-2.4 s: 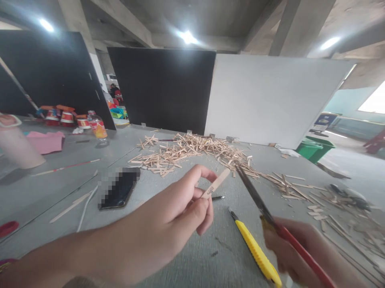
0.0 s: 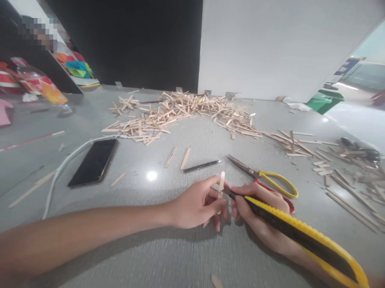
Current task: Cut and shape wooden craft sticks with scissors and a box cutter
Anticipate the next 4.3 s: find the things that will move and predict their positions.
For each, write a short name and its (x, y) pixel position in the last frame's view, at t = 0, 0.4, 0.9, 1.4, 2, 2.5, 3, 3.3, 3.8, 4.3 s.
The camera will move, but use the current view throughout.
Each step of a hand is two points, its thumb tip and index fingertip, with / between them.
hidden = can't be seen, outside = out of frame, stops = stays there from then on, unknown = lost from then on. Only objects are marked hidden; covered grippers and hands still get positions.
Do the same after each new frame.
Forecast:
notched wooden craft stick: (221, 187) (221, 188) (221, 184) (221, 183) (220, 184) (220, 184) (219, 180) stops
left hand: (233, 200)/(231, 196) (232, 201)/(229, 199) (229, 196)/(230, 193) (227, 195)/(229, 193) (227, 199)/(227, 194) (231, 200)/(228, 192) (224, 193)/(229, 189) (227, 196)/(226, 193) (229, 194)/(224, 192) (225, 199)/(224, 195)
right hand: (236, 197)/(234, 198) (235, 197)/(232, 201) (233, 200)/(230, 200) (233, 197)/(230, 198) (233, 192)/(231, 195) (234, 190)/(234, 195) (229, 195)/(225, 193) (231, 191)/(233, 198) (232, 192)/(233, 199) (228, 197)/(226, 197)

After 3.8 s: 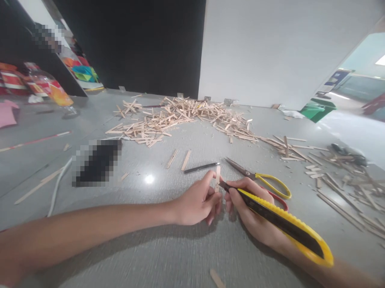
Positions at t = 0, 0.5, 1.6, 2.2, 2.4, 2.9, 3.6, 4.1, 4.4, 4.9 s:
yellow and black box cutter: (277, 218) (272, 220) (276, 215) (276, 220) (277, 221) (275, 221) (272, 214) (267, 223) (272, 200) (269, 206)
right hand: (230, 189)/(231, 195) (226, 195)/(224, 194) (229, 190)/(227, 192) (229, 191)/(228, 190) (229, 194)/(228, 190) (229, 194)/(225, 189) (227, 189)/(226, 193) (224, 196)/(223, 197) (231, 183)/(231, 189) (229, 187)/(230, 191)

